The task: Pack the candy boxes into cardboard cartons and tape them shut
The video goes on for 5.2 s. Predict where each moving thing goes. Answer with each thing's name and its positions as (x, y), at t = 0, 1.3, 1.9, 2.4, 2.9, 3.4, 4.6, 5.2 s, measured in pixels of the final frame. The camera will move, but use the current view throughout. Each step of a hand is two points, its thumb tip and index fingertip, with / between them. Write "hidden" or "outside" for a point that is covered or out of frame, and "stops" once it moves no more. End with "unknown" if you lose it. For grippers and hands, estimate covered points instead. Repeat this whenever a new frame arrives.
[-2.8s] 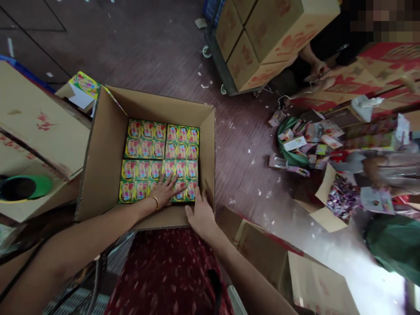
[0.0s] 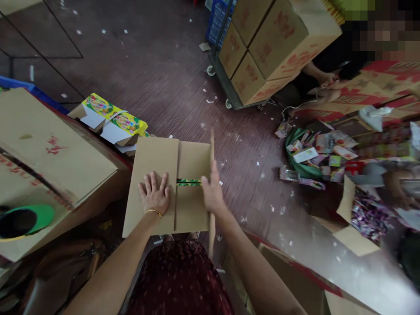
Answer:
plain brown cardboard carton: (172, 186) (179, 179) (190, 168) (195, 166) (190, 172) (191, 171) (188, 172) (186, 176)

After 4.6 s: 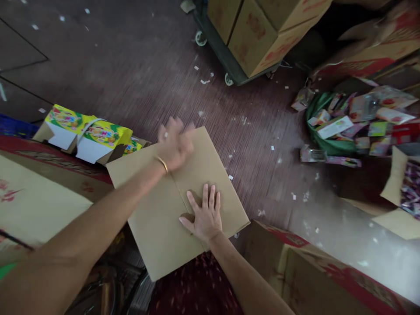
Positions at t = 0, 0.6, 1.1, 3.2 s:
plain brown cardboard carton: (178, 201) (178, 204) (179, 205) (61, 304)
yellow tape dispenser with green roll: outside outside outside (143, 273)
left hand: (182, 135)/(182, 116) (187, 176)/(190, 159) (182, 197)/(187, 182) (54, 281)/(110, 277)

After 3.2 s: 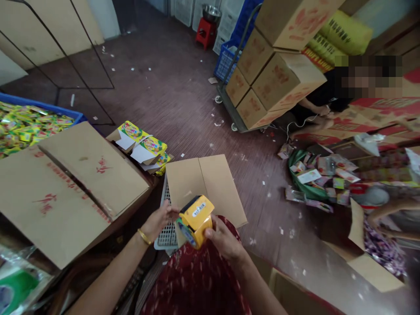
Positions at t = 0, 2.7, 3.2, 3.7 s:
yellow tape dispenser with green roll: (196, 220) (195, 186) (194, 183) hidden
right hand: (206, 232)/(197, 222) (206, 173)/(208, 178) (206, 173)/(207, 177) unknown

